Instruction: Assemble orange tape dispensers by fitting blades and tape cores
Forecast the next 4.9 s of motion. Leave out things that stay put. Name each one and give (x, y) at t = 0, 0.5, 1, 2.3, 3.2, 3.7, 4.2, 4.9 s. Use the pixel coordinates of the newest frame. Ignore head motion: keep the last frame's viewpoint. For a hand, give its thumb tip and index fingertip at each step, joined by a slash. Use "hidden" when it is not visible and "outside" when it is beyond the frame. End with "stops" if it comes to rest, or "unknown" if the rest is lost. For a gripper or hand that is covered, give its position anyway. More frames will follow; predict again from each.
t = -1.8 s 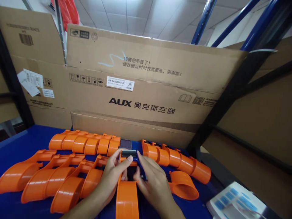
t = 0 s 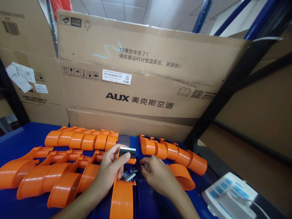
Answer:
orange tape dispenser: (122, 192) (122, 189) (124, 191) (119, 192) (122, 195) (123, 194) (113, 187) (113, 186)
serrated metal blade: (128, 148) (126, 146) (128, 149) (126, 150) (131, 155) (133, 154) (150, 144) (137, 174)
black plastic blade guard: (128, 154) (127, 151) (127, 153) (129, 176) hidden hidden hidden hidden
left hand: (130, 151)/(125, 153) (128, 148)/(126, 150) (131, 151)/(130, 152) (126, 151)/(123, 156) (130, 157)/(128, 155) (128, 149)/(126, 145) (117, 144)/(117, 145) (115, 142)/(115, 147)
right hand: (144, 166)/(140, 165) (144, 150)/(141, 151) (137, 160)/(131, 152) (128, 174)/(126, 171) (135, 156)/(134, 155) (138, 154)/(137, 154) (156, 145)/(156, 146) (138, 172)/(135, 172)

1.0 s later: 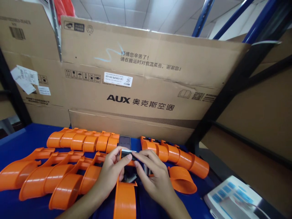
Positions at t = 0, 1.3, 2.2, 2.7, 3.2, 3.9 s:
orange tape dispenser: (125, 193) (120, 194) (123, 197) (124, 196) (114, 190) (114, 189)
serrated metal blade: (129, 151) (127, 152) (131, 157) (134, 156) (151, 146) (137, 176)
black plastic blade guard: (128, 155) (130, 179) hidden hidden hidden hidden
left hand: (132, 153)/(130, 154) (127, 153)/(124, 158) (131, 160)/(129, 157) (129, 151)/(127, 147) (118, 146)/(118, 147) (116, 144)/(116, 149)
right hand: (138, 162)/(131, 154) (129, 176)/(126, 173) (136, 158)/(135, 157) (138, 157)/(138, 157) (157, 147)/(157, 148) (139, 174)/(136, 175)

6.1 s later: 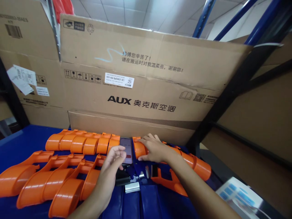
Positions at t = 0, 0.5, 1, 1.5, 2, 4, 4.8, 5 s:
orange tape dispenser: hidden hidden (149, 150) (154, 143) (132, 176) (117, 192) (130, 198) (131, 199)
serrated metal blade: hidden hidden hidden hidden (127, 141) (127, 143) (133, 151) (131, 154)
black plastic blade guard: hidden hidden hidden hidden (127, 144) (126, 147) (132, 156) (131, 159)
blue plastic side cap: hidden hidden hidden hidden hidden (134, 151) (140, 161) (139, 165)
left hand: (125, 150)/(124, 148) (126, 151)/(126, 150) (126, 152)/(127, 150) (127, 152)/(127, 149) (123, 150)/(126, 149) (120, 152)/(119, 151) (132, 159)/(129, 153) (135, 161)/(132, 157)
right hand: (140, 157)/(137, 140) (142, 154)/(138, 143) (149, 160)/(143, 139) (157, 153)/(148, 135) (136, 201)/(117, 164) (153, 173)/(149, 173) (140, 166)/(140, 153) (140, 167)/(137, 158)

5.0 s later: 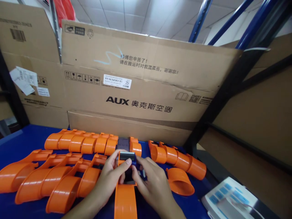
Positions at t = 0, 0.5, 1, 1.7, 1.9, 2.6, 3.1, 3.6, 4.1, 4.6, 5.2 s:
orange tape dispenser: (125, 195) (124, 196) (123, 194) (127, 198) (125, 199) (112, 195) (114, 197) (115, 197) (120, 201) (114, 199) (118, 203)
serrated metal blade: (127, 153) (127, 153) (125, 151) (128, 155) (127, 155) (116, 145) (118, 147) (120, 148) (125, 154) (119, 150) (125, 158)
black plastic blade guard: (127, 157) (127, 157) (125, 155) (128, 160) (127, 160) (116, 150) (119, 152) (121, 153) (125, 160) (133, 162) hidden
blue plastic side cap: (136, 162) (136, 164) (133, 160) (136, 166) (136, 167) (148, 158) (138, 174) hidden hidden hidden hidden
left hand: (131, 158)/(129, 155) (131, 158)/(129, 156) (128, 155)/(125, 155) (130, 157)/(129, 161) (130, 158)/(129, 161) (117, 148)/(115, 152) (120, 150)/(118, 151) (122, 152)/(120, 155) (128, 159)/(127, 158) (118, 153)/(119, 150) (126, 162)/(127, 160)
right hand: (136, 164)/(133, 156) (135, 167)/(131, 159) (136, 167)/(130, 154) (137, 167)/(134, 157) (137, 168)/(133, 159) (147, 158)/(143, 158) (139, 176)/(133, 175) (141, 164)/(135, 164) (134, 168)/(131, 159) (134, 166)/(130, 161) (125, 176)/(120, 180)

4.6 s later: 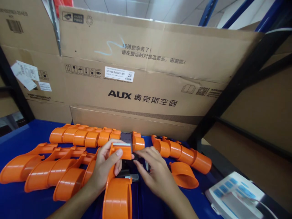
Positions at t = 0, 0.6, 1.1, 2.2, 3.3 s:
orange tape dispenser: (118, 191) (120, 194) (125, 192) (118, 191) (140, 155)
serrated metal blade: (122, 144) (129, 152) (131, 151) (138, 166) hidden
left hand: (121, 148)/(122, 144) (130, 156)/(130, 154) (132, 154)/(131, 151) (124, 146)/(123, 145) (113, 136)/(119, 136)
right hand: (137, 160)/(133, 155) (129, 169)/(123, 173) (142, 155)/(139, 149) (143, 161)/(142, 165) (146, 165)/(142, 145)

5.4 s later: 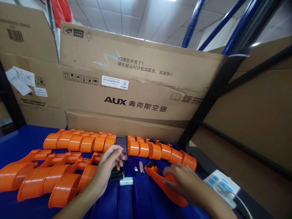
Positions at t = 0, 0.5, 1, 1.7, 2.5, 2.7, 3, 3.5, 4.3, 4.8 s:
orange tape dispenser: hidden (150, 163) (120, 178) (121, 183) (104, 180) (109, 184) (114, 187) (124, 186) (121, 185) (121, 186)
left hand: (121, 148)/(123, 150) (128, 158)/(129, 146) (116, 146)/(119, 143) (122, 149)/(121, 141) (110, 147)/(112, 146) (112, 146)/(114, 145) (120, 147)/(122, 143) (125, 152)/(124, 145) (126, 151)/(122, 149) (126, 151)/(123, 150)

